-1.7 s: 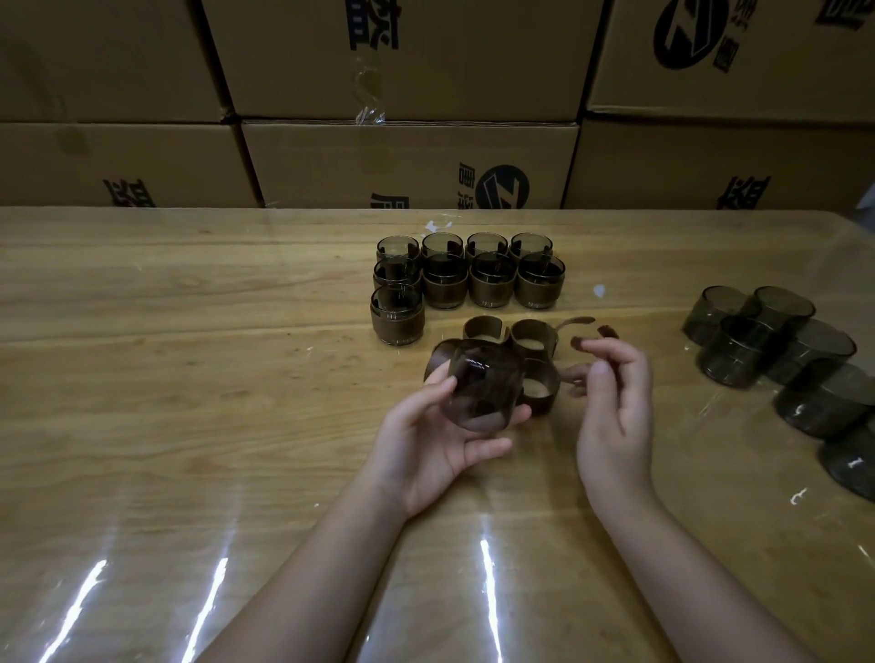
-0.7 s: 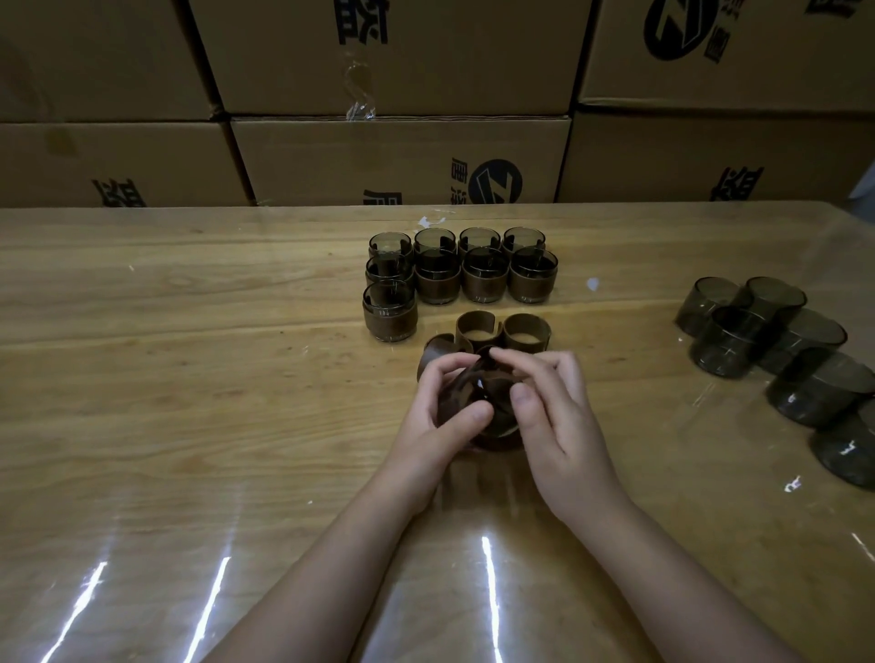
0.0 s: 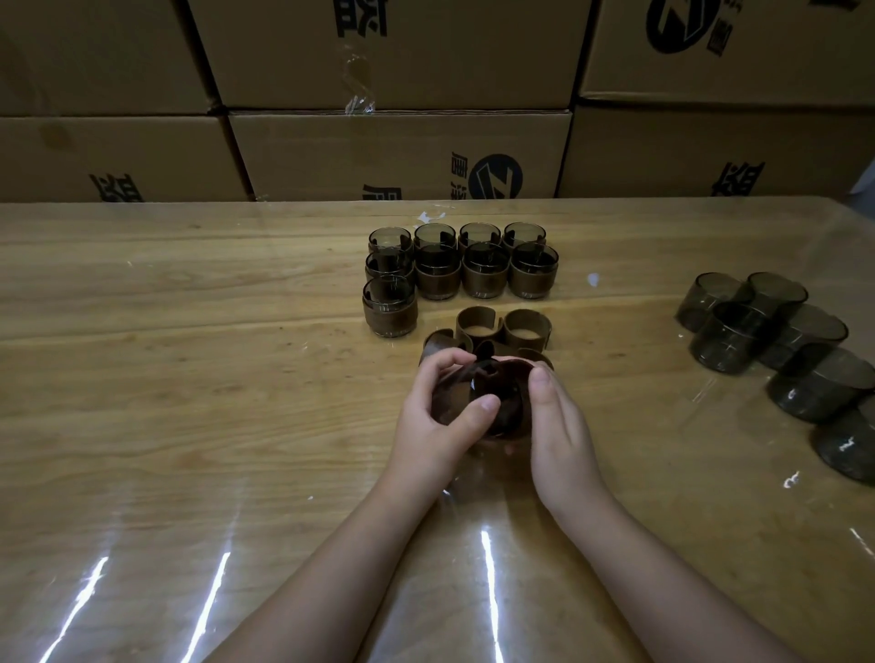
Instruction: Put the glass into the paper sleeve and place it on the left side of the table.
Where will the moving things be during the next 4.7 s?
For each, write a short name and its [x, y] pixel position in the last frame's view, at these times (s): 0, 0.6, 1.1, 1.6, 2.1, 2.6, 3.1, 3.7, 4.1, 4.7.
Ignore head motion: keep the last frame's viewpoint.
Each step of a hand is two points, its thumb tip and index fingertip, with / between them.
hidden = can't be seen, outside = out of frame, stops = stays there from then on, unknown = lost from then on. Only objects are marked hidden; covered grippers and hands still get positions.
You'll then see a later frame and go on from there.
smoky glass cup: [473, 396] [475, 395] [480, 393] [476, 396] [480, 391] [478, 391] [475, 384] [488, 428] [505, 434] [490, 463]
brown paper sleeve: [502, 398] [506, 395] [480, 399] [476, 402] [480, 400] [478, 399] [475, 395] [490, 427] [505, 438] [490, 467]
left hand: [498, 405]/[480, 360] [504, 409]/[480, 360] [462, 353]/[490, 356] [456, 351]/[507, 355] [464, 365]/[501, 357] [459, 368]/[491, 353] [450, 355]/[495, 343] [477, 369]/[509, 365] [491, 392]/[509, 403] [475, 374]/[481, 433]
right hand: [533, 366]/[491, 365] [533, 360]/[493, 372] [518, 363]/[484, 369] [509, 365]/[469, 355] [512, 371]/[484, 345] [512, 374]/[491, 343] [505, 378]/[506, 339] [488, 390]/[474, 351] [537, 360]/[511, 353] [524, 366]/[491, 384]

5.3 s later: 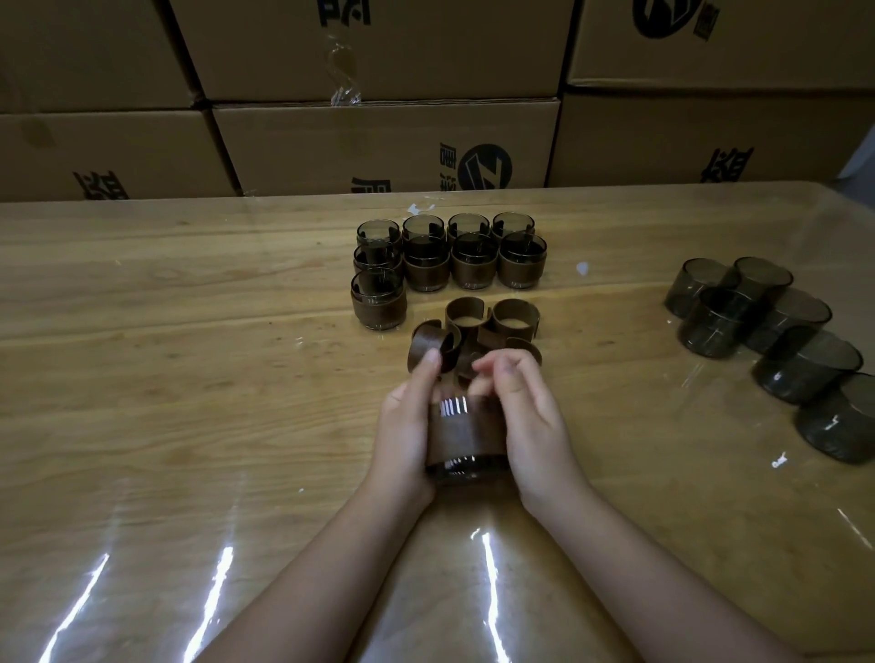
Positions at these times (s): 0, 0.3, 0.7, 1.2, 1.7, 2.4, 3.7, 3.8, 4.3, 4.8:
smoky glass cup: [466, 437] [425, 412] [431, 418] [433, 419] [435, 409] [463, 368] [425, 289] stops
brown paper sleeve: [466, 437] [425, 414] [431, 418] [433, 419] [435, 407] [463, 369] [424, 301] [425, 301] [432, 302] [432, 302]
brown paper sleeve: [466, 314] [466, 314] [466, 314] [466, 314] [466, 314] [466, 314] [466, 314] [466, 314] [467, 312] [481, 326]
brown paper sleeve: [521, 353] [521, 353] [521, 353] [521, 353] [521, 353] [521, 353] [521, 353] [521, 353] [507, 364] [500, 379]
brown paper sleeve: [477, 354] [477, 354] [477, 354] [477, 354] [477, 354] [477, 354] [477, 354] [477, 354] [483, 348] [503, 367]
left hand: [447, 359]/[457, 405] [390, 336]/[396, 390] [415, 347]/[429, 370] [418, 349]/[427, 390] [400, 333]/[421, 377] [435, 347]/[435, 313] [454, 381]/[454, 337] [452, 380]/[455, 337] [453, 382]/[460, 348] [454, 391]/[461, 361]
right hand: [485, 354]/[467, 372] [430, 421]/[427, 360] [432, 424]/[429, 373] [436, 419]/[433, 376] [443, 408]/[439, 359] [469, 383]/[486, 336] [439, 302]/[437, 290] [444, 299]/[440, 289] [445, 295]/[439, 269] [493, 321]/[485, 324]

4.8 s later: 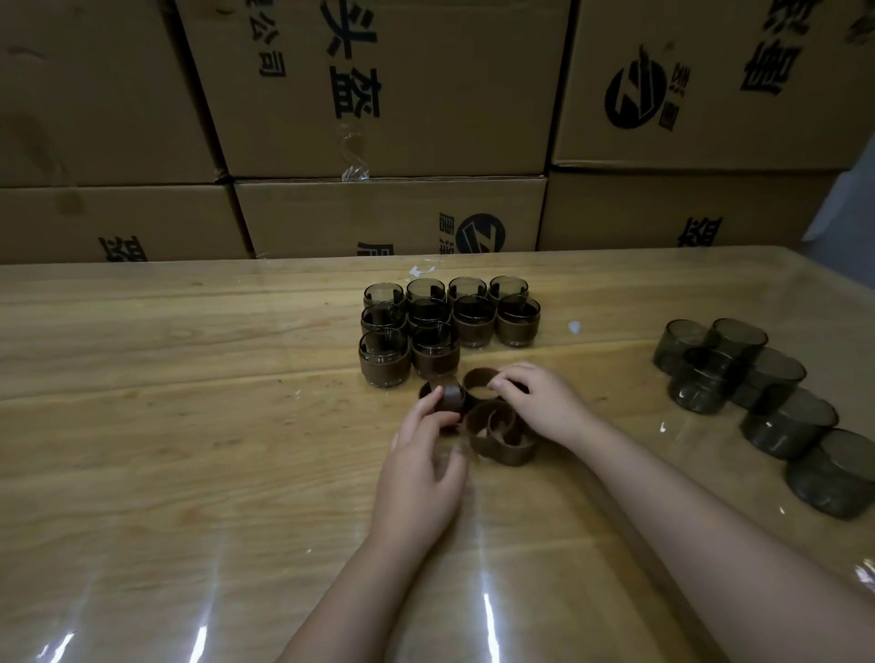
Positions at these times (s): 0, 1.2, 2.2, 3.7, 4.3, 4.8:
smoky glass cup: [703, 381] [678, 367] [460, 414] [439, 403] [481, 426] [444, 404]
left hand: [458, 448]/[465, 419] [470, 474]/[488, 479] [458, 436]/[463, 405] [459, 440]/[403, 381] [488, 468]/[449, 385] [463, 440]/[410, 371]
right hand: [493, 379]/[485, 382] [671, 397]/[658, 385] [509, 449]/[509, 392] [511, 444]/[485, 402] [513, 437]/[503, 385] [507, 435]/[481, 397]

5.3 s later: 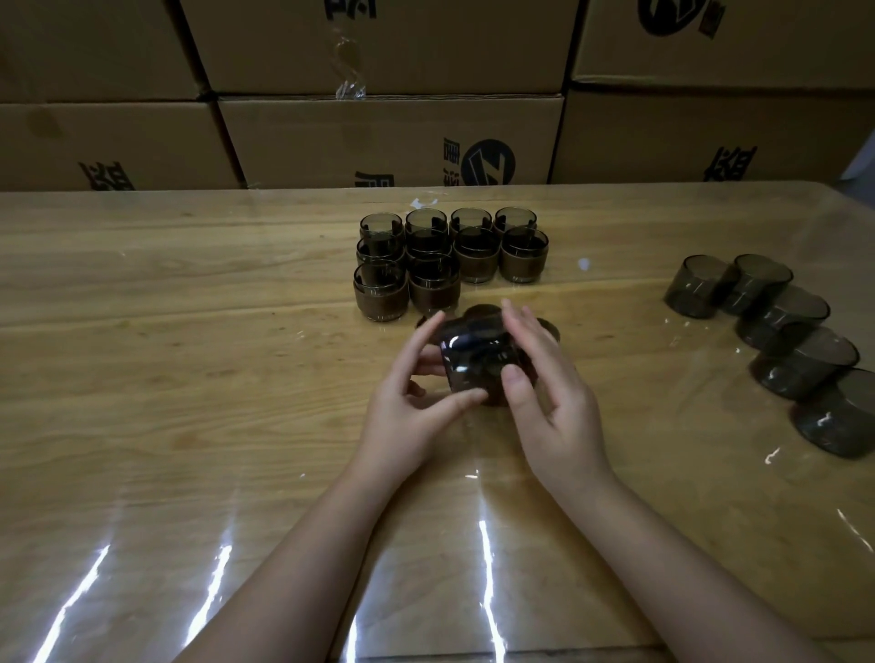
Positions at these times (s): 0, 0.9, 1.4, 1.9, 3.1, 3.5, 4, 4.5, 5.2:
smoky glass cup: [481, 355] [520, 318] [493, 346] [488, 342] [461, 407] [463, 399] [483, 405] [475, 384] [435, 358]
left hand: [484, 399]/[446, 312] [481, 403]/[445, 314] [484, 408]/[451, 307] [466, 373]/[451, 313] [430, 362]/[457, 352] [450, 366]/[468, 357] [498, 400]/[477, 354] [467, 368]/[504, 371] [388, 332]/[472, 349]
right hand: [508, 361]/[505, 306] [504, 361]/[557, 296] [483, 395]/[520, 322] [486, 383]/[515, 321] [436, 432]/[452, 371] [465, 393]/[465, 360] [495, 347]/[438, 380] [481, 380]/[479, 324] [455, 404]/[427, 393]

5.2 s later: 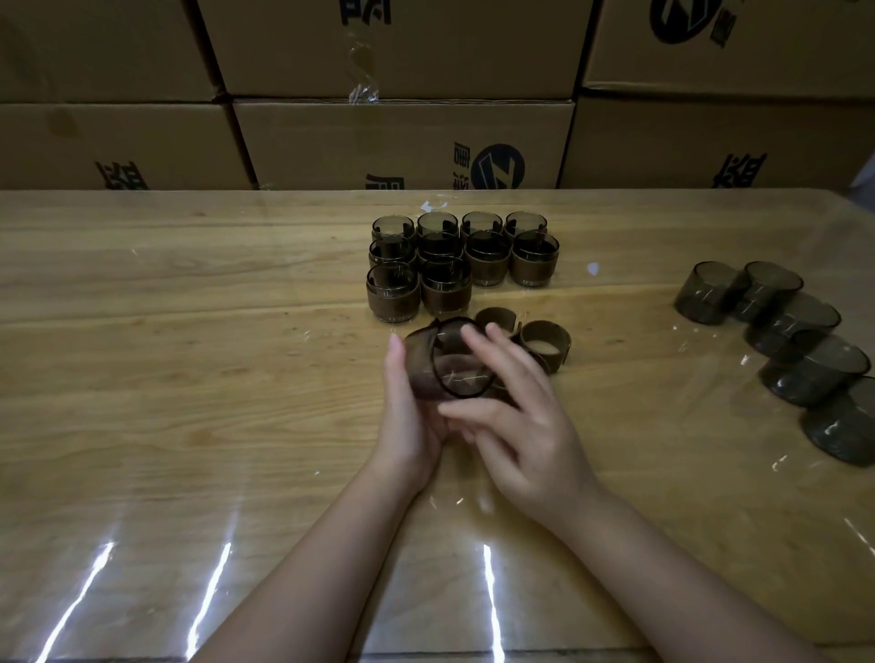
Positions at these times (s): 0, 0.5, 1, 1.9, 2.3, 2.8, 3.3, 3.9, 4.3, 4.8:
smoky glass cup: [450, 360] [436, 361] [450, 361] [495, 396] [487, 391] [472, 385] [478, 386] [476, 384] stops
brown paper sleeve: [544, 344] [544, 344] [560, 345] [514, 398] [500, 394] [493, 389] [506, 386] [512, 384] stops
left hand: [404, 334]/[485, 351] [398, 324]/[451, 334] [453, 349]/[466, 328] [502, 372]/[506, 352] [491, 377]/[498, 350] [478, 373]/[482, 339] [487, 376]/[477, 337] [492, 377]/[475, 336] stops
right hand: [469, 405]/[442, 394] [491, 388]/[486, 355] [557, 367]/[550, 334] [540, 370]/[529, 385] [543, 374]/[501, 356] [511, 379]/[495, 334] [536, 370]/[501, 335] [535, 364]/[502, 380] [533, 362]/[510, 389] [531, 358]/[508, 389]

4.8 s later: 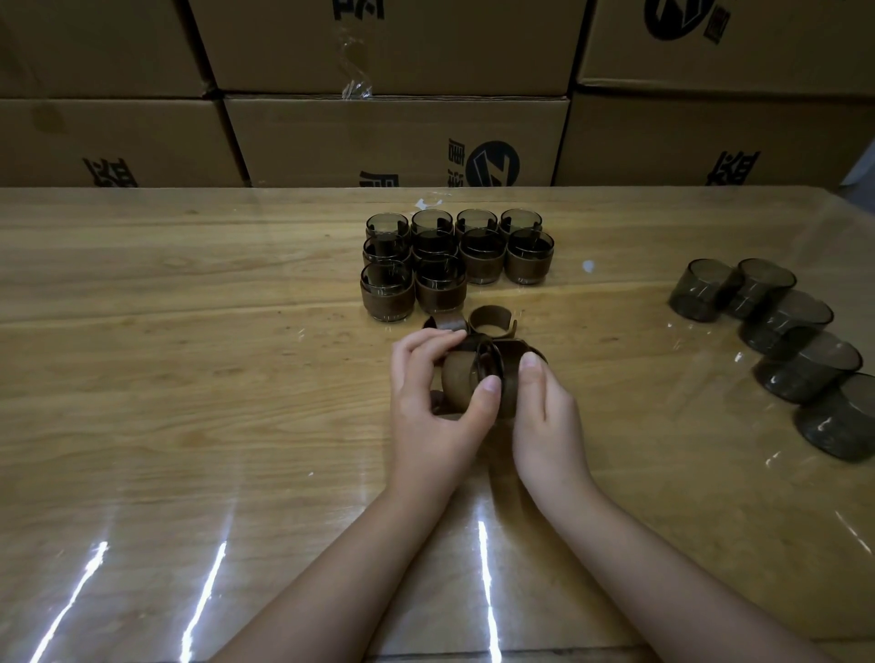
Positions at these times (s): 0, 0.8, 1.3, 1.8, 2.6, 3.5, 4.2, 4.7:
smoky glass cup: [470, 379] [478, 377] [481, 376] [490, 370] [482, 366] [519, 395] [482, 352] [491, 356]
brown paper sleeve: [506, 379] [507, 379] [512, 378] [494, 376] [482, 374] [519, 395] [482, 354] [491, 359]
left hand: [488, 379]/[466, 334] [508, 385]/[488, 328] [493, 377]/[481, 331] [477, 354]/[461, 318] [457, 334]/[504, 329] [516, 405]/[505, 341] [460, 349]/[473, 324] [483, 355]/[477, 321]
right hand: [526, 357]/[503, 388] [532, 354]/[507, 332] [539, 360]/[504, 337] [523, 344]/[494, 338] [513, 360]/[494, 322] [517, 378]/[525, 307] [488, 393]/[510, 320] [515, 370]/[512, 319]

